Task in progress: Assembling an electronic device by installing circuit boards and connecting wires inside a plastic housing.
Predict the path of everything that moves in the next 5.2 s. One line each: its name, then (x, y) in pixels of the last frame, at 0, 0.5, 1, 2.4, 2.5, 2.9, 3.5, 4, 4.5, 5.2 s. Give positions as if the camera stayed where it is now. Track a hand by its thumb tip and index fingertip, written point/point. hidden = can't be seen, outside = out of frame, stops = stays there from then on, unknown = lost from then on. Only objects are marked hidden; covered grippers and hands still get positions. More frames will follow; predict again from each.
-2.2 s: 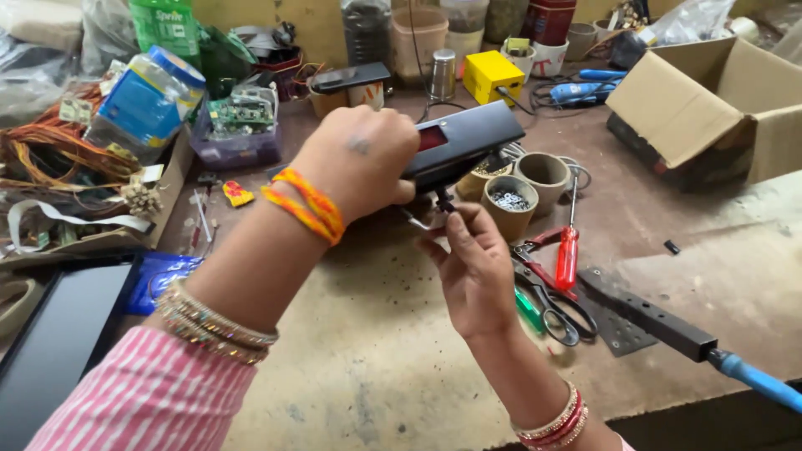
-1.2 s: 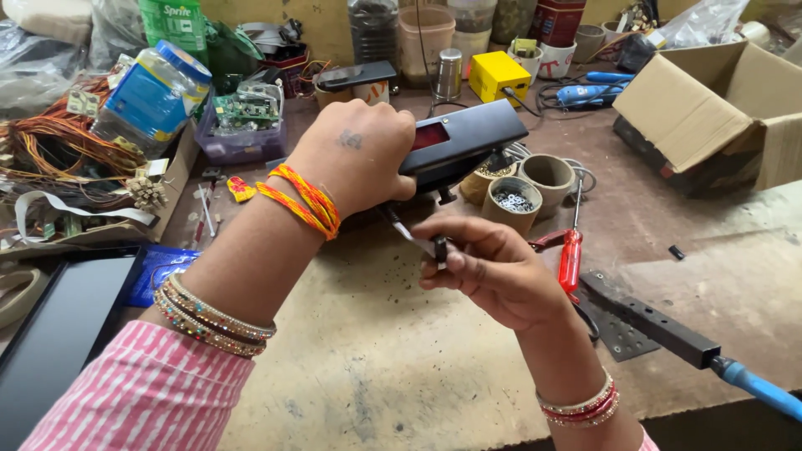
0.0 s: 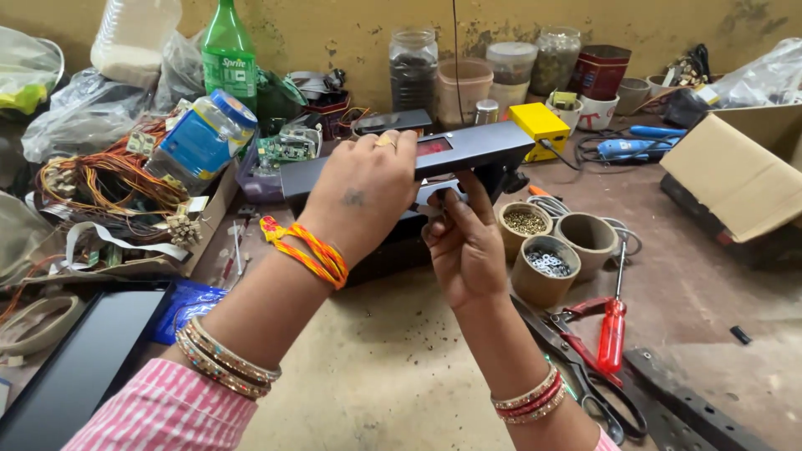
black electronic scale housing with red display: (403, 200) (399, 196) (397, 197) (401, 196) (404, 193) (405, 186) (405, 192) (410, 204) (402, 349) (409, 340)
left hand: (405, 176)/(403, 140) (413, 173)/(392, 129) (412, 175)/(393, 130) (411, 200)/(404, 144) (415, 200)/(407, 143) (418, 191)/(411, 138) (418, 186)/(408, 133) (422, 207)/(413, 156) (403, 418)/(426, 378) (303, 349)/(287, 322)
right hand: (456, 196)/(458, 166) (452, 178)/(448, 163) (447, 174)/(453, 163) (448, 188)/(449, 173) (448, 188)/(447, 163) (447, 181)/(450, 138) (441, 176)/(444, 128) (454, 200)/(452, 157) (544, 439)/(522, 415) (508, 401)/(515, 350)

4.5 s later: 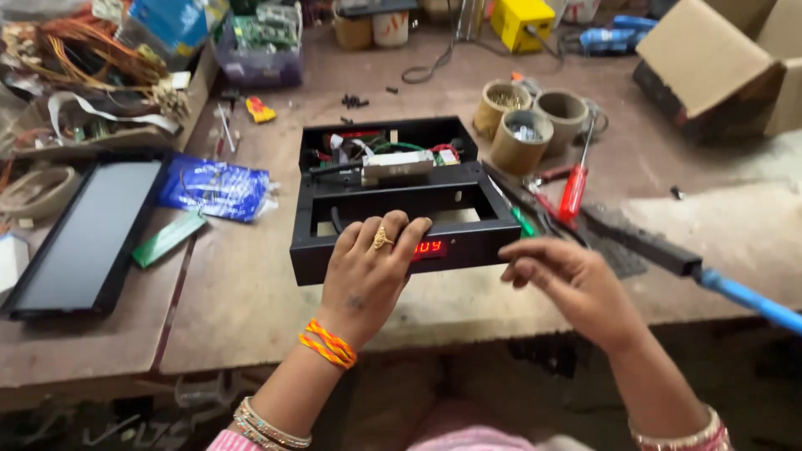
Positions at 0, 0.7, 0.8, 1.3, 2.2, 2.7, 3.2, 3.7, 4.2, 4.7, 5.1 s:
black electronic scale housing with red display: (401, 198) (403, 208) (404, 208) (406, 212) (400, 208) (401, 208) (402, 207) (402, 221) (406, 242) (395, 222) (403, 222)
left hand: (402, 259)/(423, 218) (307, 215)/(288, 198) (318, 216)/(309, 203) (334, 219)/(315, 188) (313, 157)/(298, 149) (315, 160)/(299, 145) (315, 159)/(299, 142) (311, 175)/(307, 158) (329, 127)/(331, 129) (304, 206)/(281, 229) (323, 194)/(308, 186)
right hand: (520, 269)/(502, 257) (491, 251)/(498, 214) (489, 241)/(496, 206) (486, 244)/(492, 201) (487, 232)/(487, 198) (489, 234)/(490, 200) (490, 234)/(490, 200) (492, 243)/(492, 211) (485, 347)/(471, 339) (520, 241)/(507, 217) (478, 279)/(500, 232)

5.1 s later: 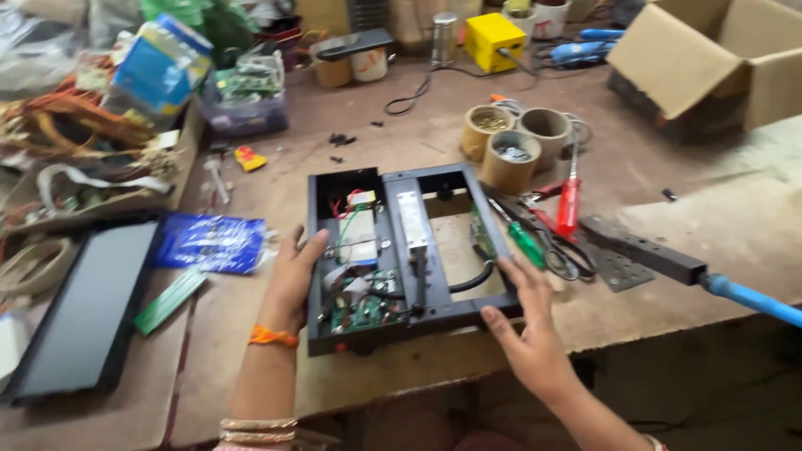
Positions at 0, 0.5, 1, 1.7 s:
black electronic scale housing with red display: (403, 257) (384, 254) (402, 240) (412, 246)
left hand: (320, 235)/(303, 227) (332, 334)/(296, 310) (413, 317)/(398, 286) (369, 308)/(355, 271)
right hand: (487, 309)/(503, 259) (469, 268)/(465, 236) (481, 299)/(471, 278) (497, 264)/(485, 251)

